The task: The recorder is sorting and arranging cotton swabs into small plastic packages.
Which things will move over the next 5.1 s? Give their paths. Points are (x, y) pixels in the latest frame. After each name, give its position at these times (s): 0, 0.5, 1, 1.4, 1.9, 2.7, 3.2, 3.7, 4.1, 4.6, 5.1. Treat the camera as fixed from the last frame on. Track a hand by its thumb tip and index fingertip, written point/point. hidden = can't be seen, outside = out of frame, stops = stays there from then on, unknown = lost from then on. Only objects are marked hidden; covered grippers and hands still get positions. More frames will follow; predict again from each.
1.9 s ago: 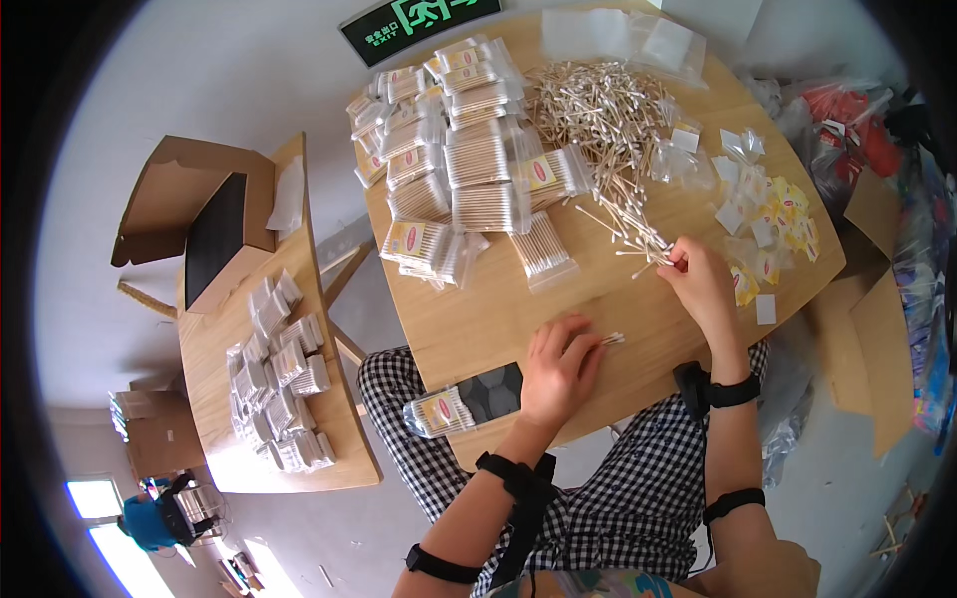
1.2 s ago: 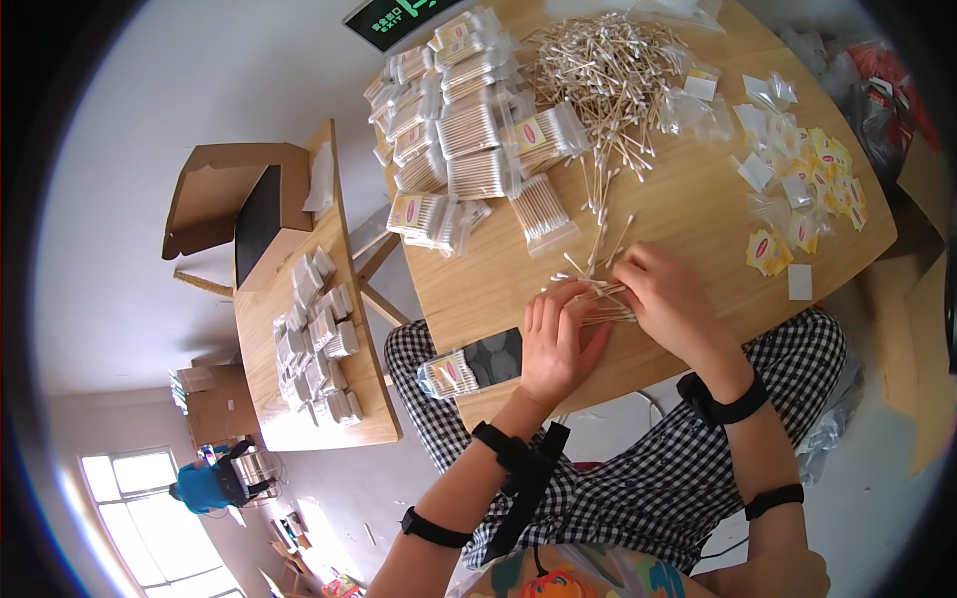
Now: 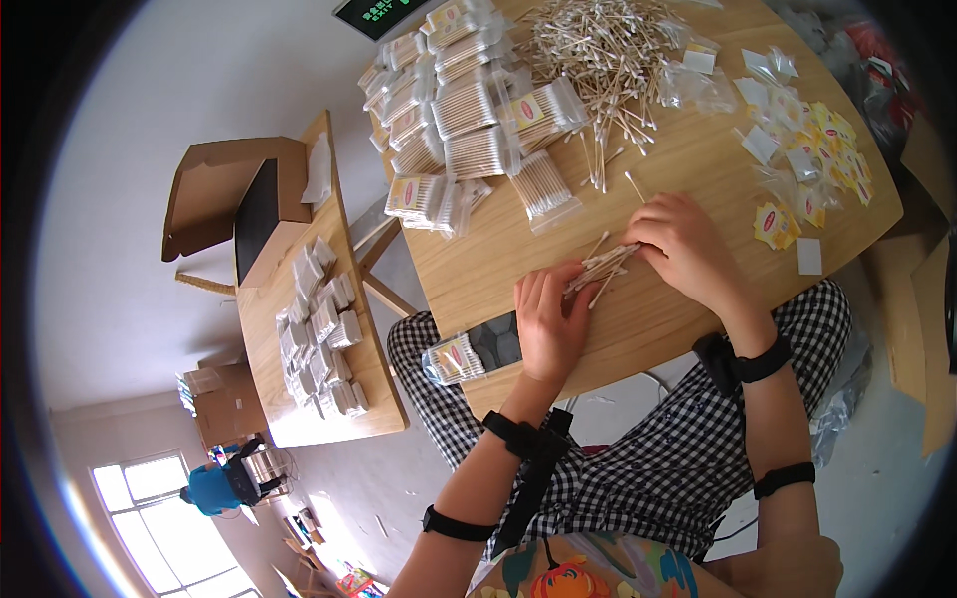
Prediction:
bunch of cotton swabs: (601, 268) (605, 260) (595, 254) (605, 260) (601, 293) (595, 265) (605, 296) (604, 284) (601, 289) (610, 289) (611, 299)
single cotton swab: hidden hidden hidden hidden hidden hidden hidden hidden (611, 279) (641, 219) (609, 254)
left hand: (592, 288)/(579, 271) (589, 284)/(579, 279) (577, 280)/(571, 272) (579, 283)/(577, 277) (581, 310)/(580, 307) (650, 286)/(589, 222) (642, 341)/(577, 264) (645, 318)/(575, 249) (649, 321)/(575, 254) (657, 337)/(587, 261) (643, 334)/(588, 270)
right hand: (638, 250)/(634, 241) (688, 180)/(689, 170) (686, 278)/(673, 259) (642, 237)/(640, 236) (638, 238)/(637, 239) (651, 233)/(646, 217) (647, 250)/(639, 227) (641, 283)/(638, 264) (640, 267)/(642, 261) (677, 219)/(681, 218) (650, 236)/(651, 233)

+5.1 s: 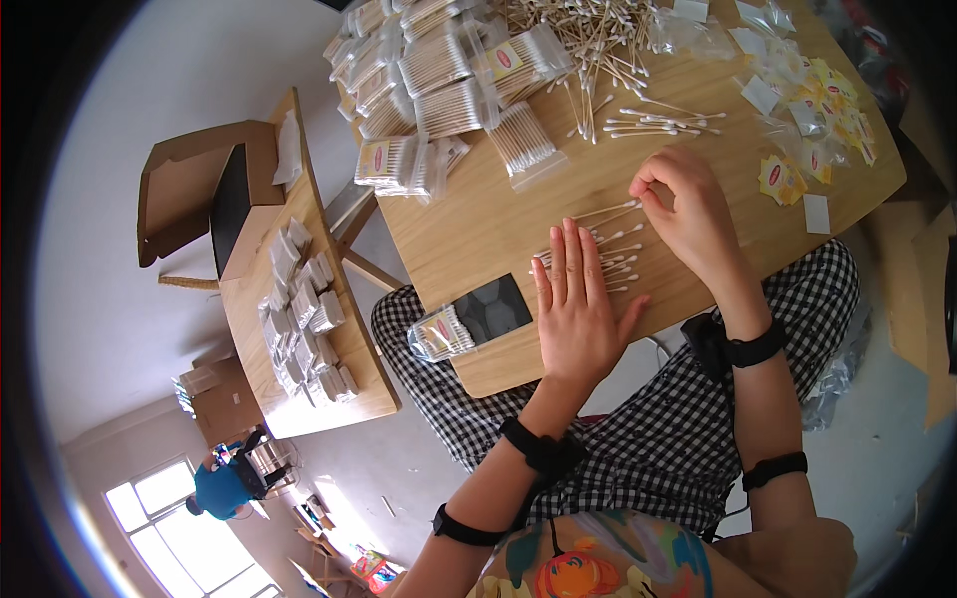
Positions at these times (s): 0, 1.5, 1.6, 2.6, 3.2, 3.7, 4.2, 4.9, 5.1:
bunch of cotton swabs: (607, 260) (604, 261) (606, 261) (594, 263) (586, 264) (578, 266) (578, 266) (578, 266) (598, 264)
single cotton swab: (603, 211) (589, 173) stops
left hand: (643, 296)/(580, 230) (631, 311)/(559, 243) (640, 312)/(566, 241) (542, 310)/(493, 257) unknown
right hand: (646, 190)/(647, 188) (799, 291)/(810, 267) (775, 285)/(784, 259) (627, 297)/(625, 217) (653, 237)/(656, 234) (616, 208)/(620, 202) (676, 220)/(648, 189) (635, 234)/(625, 211) (631, 243)/(631, 234)

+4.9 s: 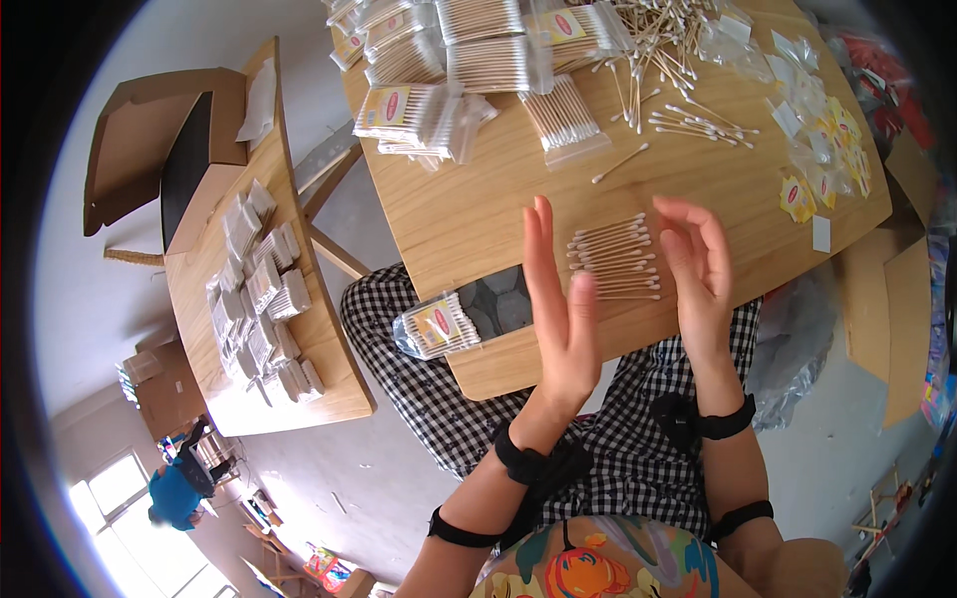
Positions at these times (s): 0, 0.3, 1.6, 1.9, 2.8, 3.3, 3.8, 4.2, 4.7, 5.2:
bunch of cotton swabs: (613, 259) (619, 258) (622, 252) (625, 252) (635, 251) (635, 251) (610, 265) (611, 269) (615, 263) (608, 256)
left hand: (608, 281)/(539, 207) (673, 325)/(608, 241) (668, 320)/(603, 242) unknown
right hand: (676, 231)/(661, 206) (658, 239)/(663, 230) (812, 273)/(815, 268) (654, 227)/(662, 224) (809, 295)/(815, 277) (739, 267)/(741, 235) (683, 223)/(646, 178) (724, 248)/(669, 191) (728, 248)/(674, 188) (732, 258)/(678, 192)

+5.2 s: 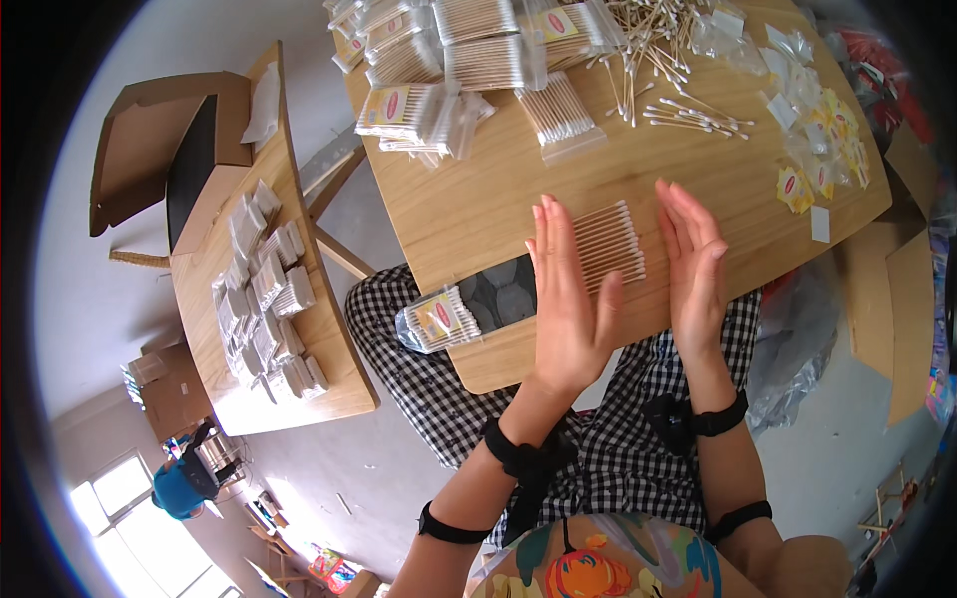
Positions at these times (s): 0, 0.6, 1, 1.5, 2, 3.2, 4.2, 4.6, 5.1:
left hand: (616, 274)/(554, 209) (516, 286)/(517, 256) (528, 245)/(511, 189) (571, 260)/(525, 193) (668, 308)/(618, 238) (601, 237)/(604, 188) (652, 301)/(589, 221) unknown
right hand: (728, 247)/(675, 185) (722, 209)/(660, 153) (687, 207)/(641, 158) (687, 210)/(641, 166) (590, 210)/(590, 203) (819, 270)/(820, 258) (663, 259)/(652, 271) (662, 257)/(653, 271) (665, 254)/(653, 264)

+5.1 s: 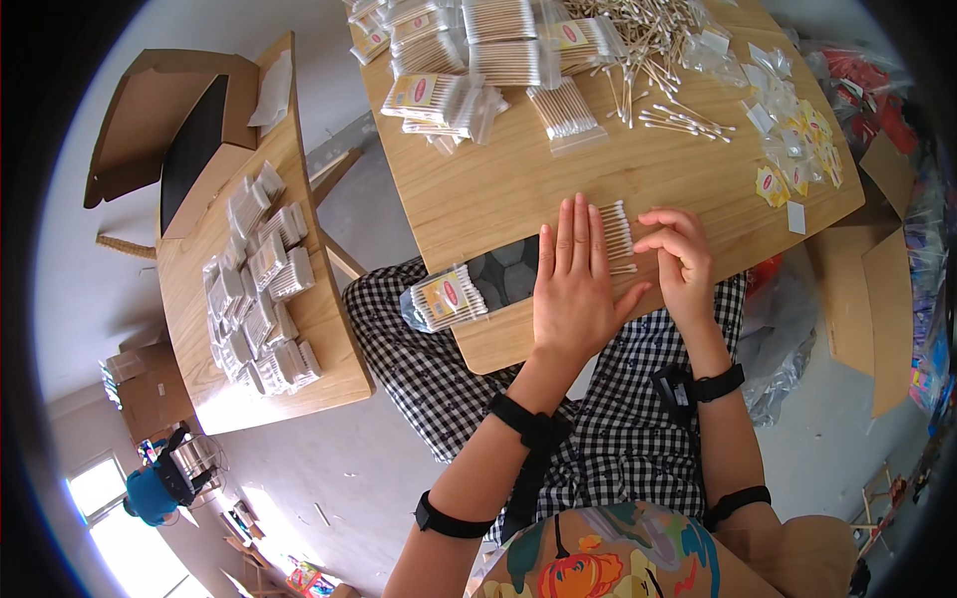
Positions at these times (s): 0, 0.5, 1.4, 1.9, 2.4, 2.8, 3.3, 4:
bunch of cotton swabs: hidden hidden hidden hidden hidden hidden (607, 251) (583, 273)
single cotton swab: hidden hidden hidden hidden hidden (608, 208) (607, 206) (637, 176)
right hand: (656, 243)/(646, 251) (659, 243)/(642, 241) (654, 235)/(639, 227) (649, 218)/(636, 215) (653, 218)/(637, 213) (649, 219)/(634, 213) (632, 206)/(627, 201) (589, 225)/(592, 181)

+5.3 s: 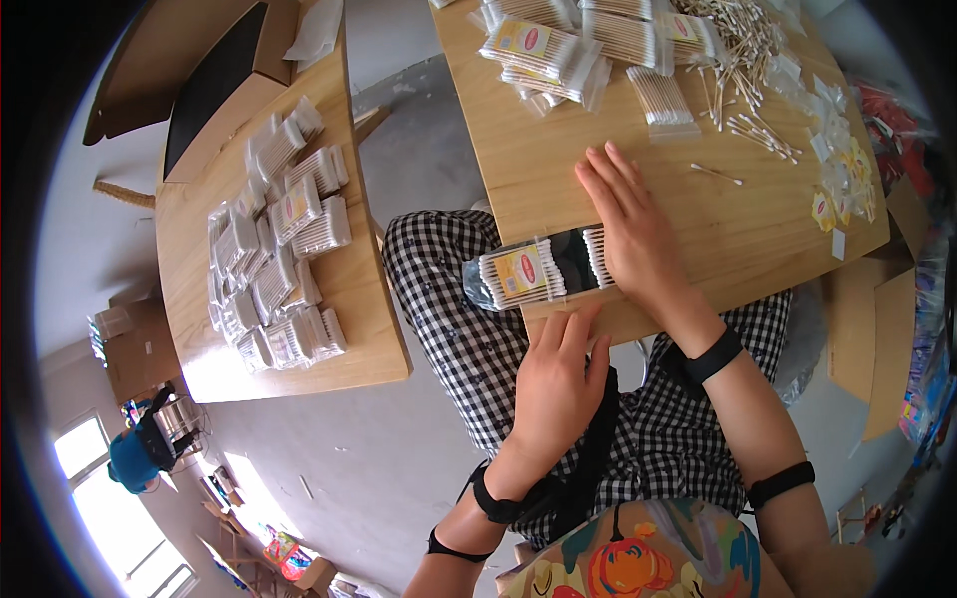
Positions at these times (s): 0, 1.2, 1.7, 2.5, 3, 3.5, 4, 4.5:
bunch of cotton swabs: (601, 256) (599, 257) (598, 257) (599, 257) (583, 259) (571, 262) (563, 265) (556, 267)
left hand: (596, 336)/(595, 304) (601, 327)/(590, 273) (603, 320)/(586, 264) (608, 317)/(580, 258) (479, 236)/(465, 234) (491, 218)/(508, 253) stops
right hand: (612, 211)/(586, 164) (607, 213)/(585, 165) (606, 214)/(586, 165) (605, 218)/(585, 165) (599, 209)/(572, 160) (582, 212)/(557, 164) (573, 216)/(546, 170) (563, 216)/(539, 172)

